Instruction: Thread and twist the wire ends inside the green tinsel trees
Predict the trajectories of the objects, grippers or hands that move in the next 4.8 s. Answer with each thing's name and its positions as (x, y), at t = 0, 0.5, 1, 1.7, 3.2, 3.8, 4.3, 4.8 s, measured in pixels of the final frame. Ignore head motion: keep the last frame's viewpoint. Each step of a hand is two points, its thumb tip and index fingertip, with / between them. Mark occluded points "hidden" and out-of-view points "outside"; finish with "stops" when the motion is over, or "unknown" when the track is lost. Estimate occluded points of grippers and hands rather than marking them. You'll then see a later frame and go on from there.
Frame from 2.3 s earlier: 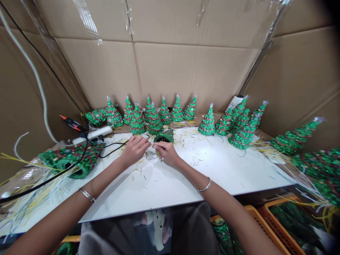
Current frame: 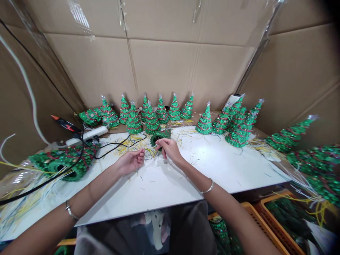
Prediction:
green tinsel Christmas tree: (161, 137) (163, 138) (170, 133) (165, 125) (175, 121) (171, 122) (167, 123) (167, 123)
green tinsel Christmas tree: (205, 122) (205, 122) (205, 122) (205, 122) (218, 90) (152, 116) (117, 135) (116, 142)
left hand: (143, 151)/(143, 151) (150, 157)/(150, 156) (148, 129)/(149, 135) (160, 101)/(161, 106) (179, 108)/(174, 107) (145, 154)/(161, 135) (142, 152)/(138, 157) (129, 151)/(133, 156)
right hand: (159, 140)/(157, 143) (160, 141)/(162, 140) (165, 142)/(167, 138) (171, 137)/(174, 138) (236, 52)/(229, 59) (159, 61)/(160, 68) (117, 96)/(116, 100) (108, 121)/(112, 125)

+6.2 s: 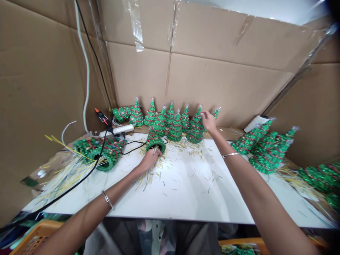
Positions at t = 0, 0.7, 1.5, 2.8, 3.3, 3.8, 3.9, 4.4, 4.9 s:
left hand: (161, 149)/(161, 156) (162, 149)/(161, 155) (165, 150)/(163, 158) (155, 150)/(159, 150) (155, 149)/(160, 145) (157, 153)/(158, 153) stops
right hand: (202, 113)/(200, 113) (193, 127)/(189, 127) (176, 166)/(177, 170) (166, 156)/(160, 154) (168, 158)/(160, 160) (169, 161)/(161, 165) (169, 161)/(162, 166) (167, 158)/(159, 151) (170, 156)/(165, 146)

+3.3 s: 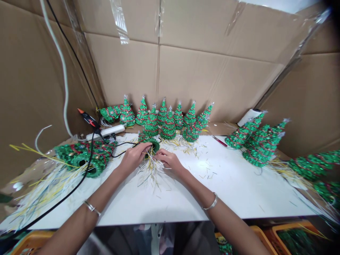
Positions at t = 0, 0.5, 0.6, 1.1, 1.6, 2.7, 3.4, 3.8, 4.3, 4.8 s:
left hand: (147, 150)/(151, 145) (149, 153)/(151, 153) (148, 153)/(151, 153) (149, 154)/(149, 155) (150, 154)/(151, 154) (150, 154)/(151, 155) (150, 154)/(151, 155) (151, 154)/(152, 154) (151, 154)/(153, 152) (147, 147)/(145, 141)
right hand: (161, 158)/(152, 160) (162, 161)/(154, 166) (162, 161)/(155, 167) (159, 159)/(150, 153) (161, 157)/(155, 147) (179, 145)/(190, 129) (186, 141)/(199, 128) (167, 153)/(163, 143) (180, 144)/(183, 139) (159, 154)/(155, 155)

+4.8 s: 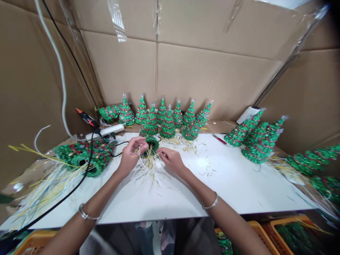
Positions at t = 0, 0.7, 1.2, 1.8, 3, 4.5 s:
left hand: (147, 146)/(145, 140) (142, 143)/(143, 141) (145, 147)/(145, 142) (148, 149)/(151, 146) (141, 141)/(143, 145) (151, 148)/(152, 145)
right hand: (159, 153)/(155, 153) (153, 149)/(151, 148) (155, 148)/(151, 146) (154, 150)/(149, 149) (155, 151)/(151, 150) (151, 148)/(151, 150)

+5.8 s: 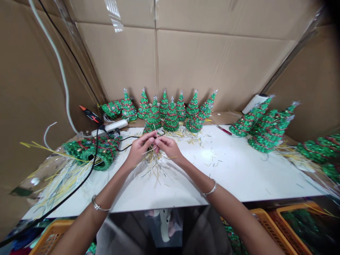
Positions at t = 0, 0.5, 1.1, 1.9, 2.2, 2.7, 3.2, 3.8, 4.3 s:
left hand: (154, 139)/(157, 133) (145, 133)/(143, 129) (155, 138)/(154, 137) (153, 137)/(152, 136) (153, 137)/(152, 136) (153, 138)/(153, 138) (148, 135)/(148, 134) (153, 139)/(153, 137) (154, 144)/(157, 144)
right hand: (156, 141)/(155, 145) (156, 143)/(152, 141) (158, 138)/(154, 136) (155, 140)/(154, 141) (155, 141)/(154, 141) (155, 140)/(154, 141) (163, 147)/(158, 148) (158, 157)/(159, 157) (161, 148)/(161, 150)

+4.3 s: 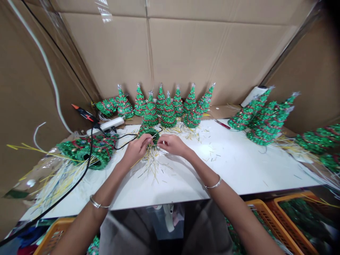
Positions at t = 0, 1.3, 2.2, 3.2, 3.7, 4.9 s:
right hand: (158, 145)/(158, 147) (158, 139)/(158, 141) (163, 144)/(158, 145) (166, 143)/(159, 149) (159, 137)/(156, 136) (153, 138)/(151, 138)

